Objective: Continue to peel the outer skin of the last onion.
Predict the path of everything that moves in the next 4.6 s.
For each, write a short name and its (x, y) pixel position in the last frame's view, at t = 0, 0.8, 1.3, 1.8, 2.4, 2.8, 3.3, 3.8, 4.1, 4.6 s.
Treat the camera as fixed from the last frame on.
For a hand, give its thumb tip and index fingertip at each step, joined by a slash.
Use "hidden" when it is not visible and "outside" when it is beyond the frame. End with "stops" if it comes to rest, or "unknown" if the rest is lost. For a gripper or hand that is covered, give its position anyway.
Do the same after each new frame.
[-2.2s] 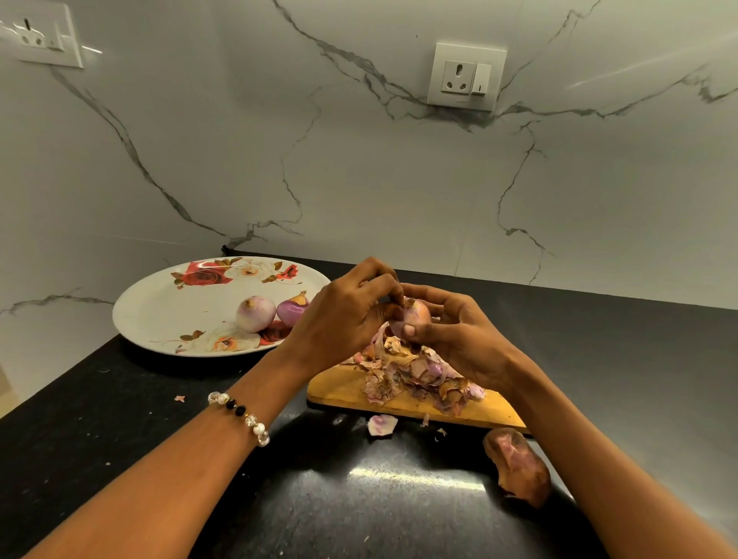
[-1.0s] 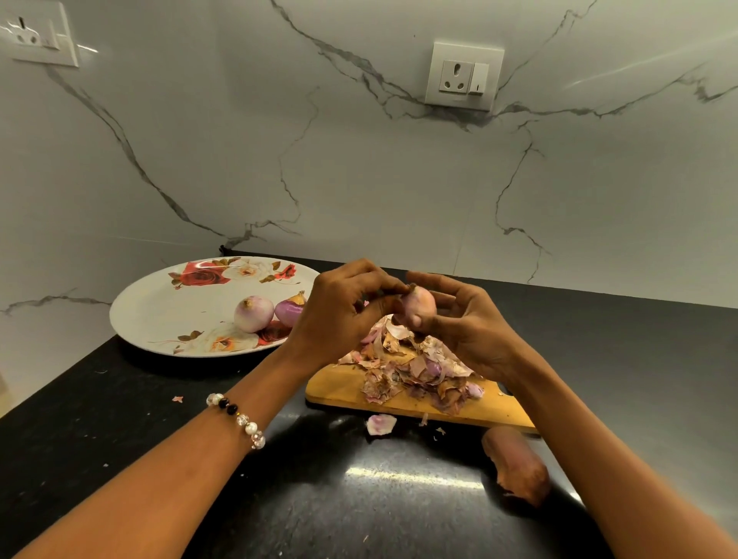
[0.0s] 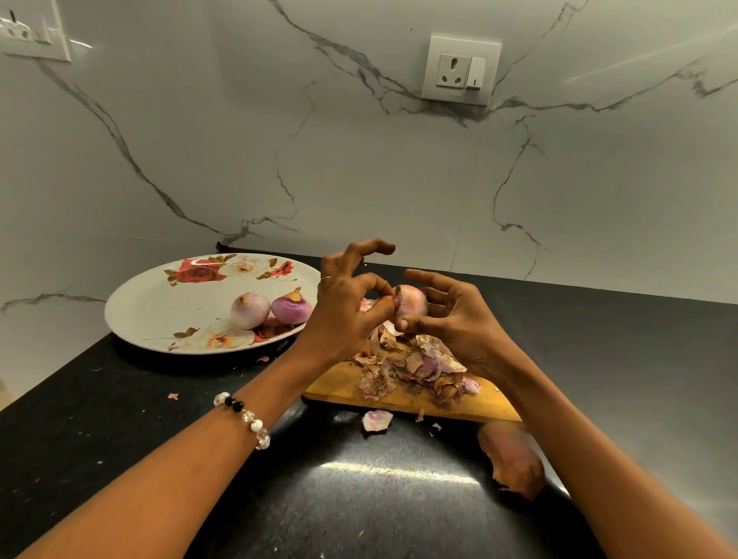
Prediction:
small red onion: (409, 304) (411, 300) (409, 302) (409, 303) (424, 288) (413, 295) (408, 299) (407, 303) stops
left hand: (401, 299)/(396, 299) (400, 298)/(390, 290) (395, 296)/(388, 295) (399, 297)/(391, 300) (393, 312)/(394, 301) (405, 302)/(399, 263) (396, 297)/(391, 272) (386, 296)/(386, 274) (382, 301)/(386, 277) (389, 307)/(387, 276)
right hand: (403, 330)/(403, 276) (403, 328)/(408, 274) (396, 330)/(408, 272) (397, 329)/(409, 269) (423, 311)/(421, 268) (410, 321)/(407, 272) (412, 326)/(405, 275) (410, 328)/(402, 279) stops

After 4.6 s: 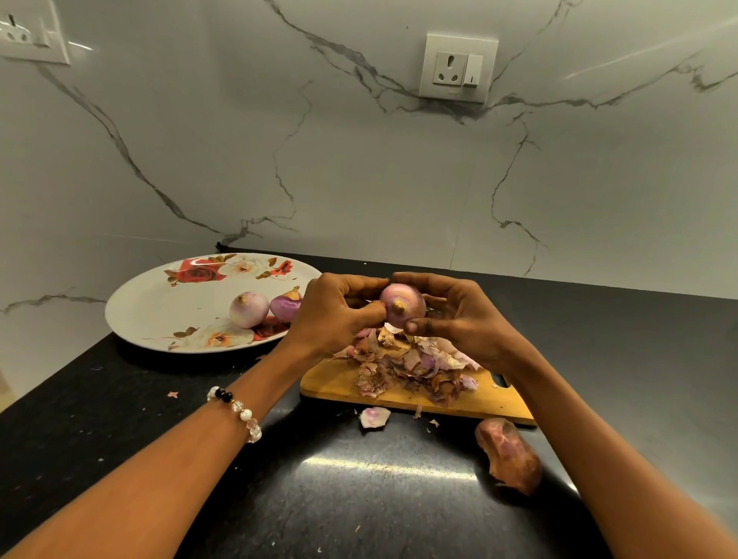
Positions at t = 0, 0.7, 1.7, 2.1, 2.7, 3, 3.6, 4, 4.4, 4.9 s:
left hand: (386, 305)/(384, 274) (385, 310)/(385, 277) (369, 302)/(377, 278) (386, 303)/(387, 280) (373, 288)/(382, 275) (384, 299)/(379, 293) (378, 280)/(376, 266) (386, 296)/(385, 277) (376, 286)/(380, 275) (378, 293)/(380, 283)
right hand: (406, 328)/(398, 280) (406, 329)/(397, 281) (405, 323)/(397, 278) (409, 323)/(401, 280) (410, 321)/(402, 278) (405, 322)/(401, 277) (418, 301)/(404, 271) (411, 320)/(398, 283) stops

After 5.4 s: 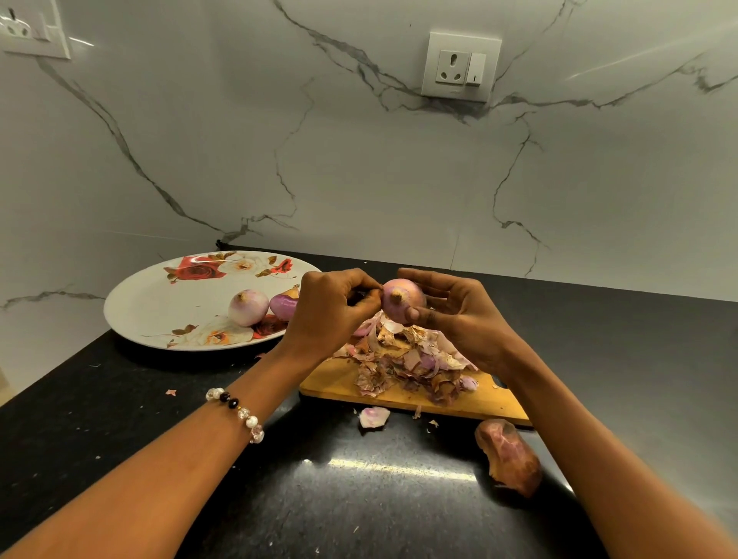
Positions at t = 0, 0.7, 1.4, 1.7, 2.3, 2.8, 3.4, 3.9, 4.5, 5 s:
left hand: (382, 292)/(380, 281) (361, 275)/(357, 275) (384, 295)/(390, 277) (374, 293)/(383, 276) (380, 298)/(391, 276) (386, 309)/(392, 283) (390, 305)/(390, 297) (382, 300)/(379, 302) (387, 297)/(389, 288) (383, 296)/(380, 299)
right hand: (409, 316)/(400, 276) (412, 302)/(400, 266) (412, 312)/(399, 275) (413, 311)/(399, 276) (406, 326)/(397, 279) (399, 329)/(396, 281) (397, 321)/(405, 276) (389, 321)/(399, 274) (394, 317)/(406, 271) (387, 318)/(400, 270)

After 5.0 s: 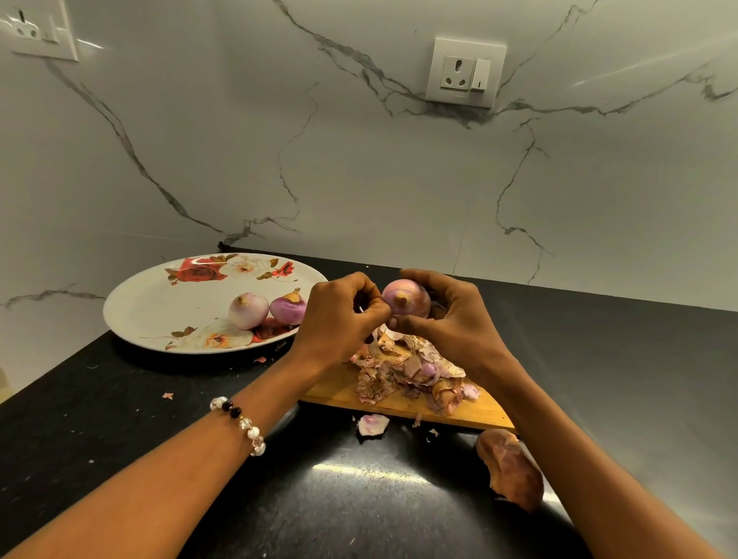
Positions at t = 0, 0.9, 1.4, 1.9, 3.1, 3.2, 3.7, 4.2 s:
small red onion: (406, 300) (407, 314) (406, 311) (405, 313) stops
left hand: (384, 302)/(381, 304) (383, 309)/(388, 297) (371, 300)/(383, 288) (384, 306)/(385, 295) (386, 301)/(386, 284) stops
right hand: (388, 324)/(401, 275) (397, 340)/(396, 289) (400, 336)/(398, 288) (394, 338)/(396, 291) (393, 342)/(392, 288) stops

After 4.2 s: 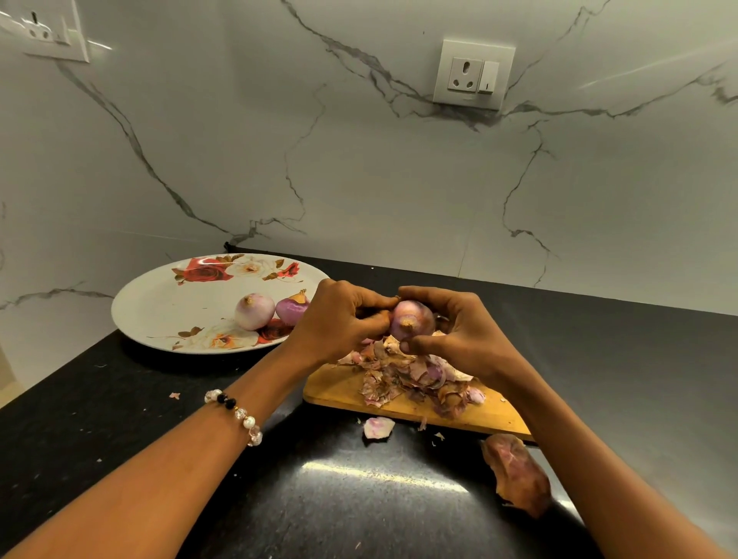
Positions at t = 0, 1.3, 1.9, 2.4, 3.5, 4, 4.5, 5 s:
left hand: (388, 310)/(395, 291) (392, 308)/(390, 305) (382, 294)/(388, 278) (393, 308)/(395, 287) (394, 303)/(391, 294) (390, 299)/(390, 300) (400, 312)/(403, 292) (394, 312)/(399, 301)

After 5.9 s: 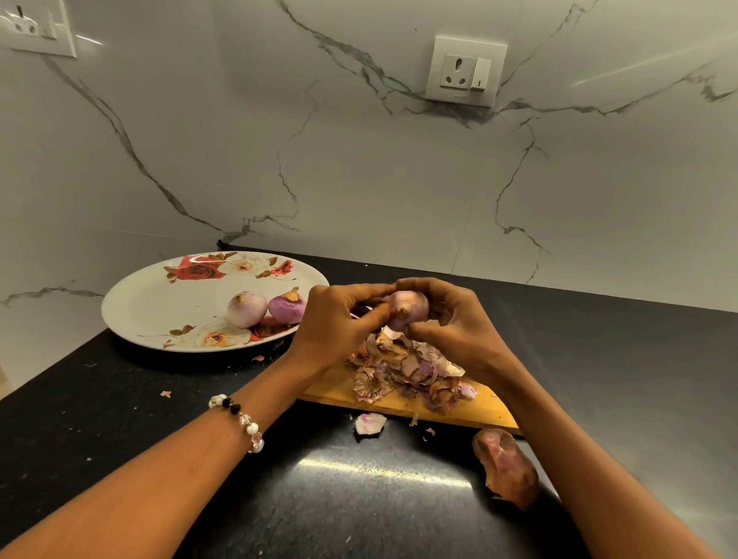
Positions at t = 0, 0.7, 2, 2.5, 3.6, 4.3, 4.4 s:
small red onion: (406, 309) (408, 299) (405, 316) (420, 320) (413, 343) (413, 336) (417, 331)
left hand: (391, 306)/(393, 278) (411, 312)/(403, 272) (402, 323)/(402, 283) (427, 350)/(412, 289) (390, 328)/(398, 306) (382, 318)/(391, 296) (383, 312)/(391, 294)
right hand: (401, 332)/(398, 287) (417, 301)/(418, 275) (445, 318)/(437, 306) (423, 328)/(424, 292) (413, 364)/(403, 306) (413, 355)/(408, 300) (416, 351)/(412, 296)

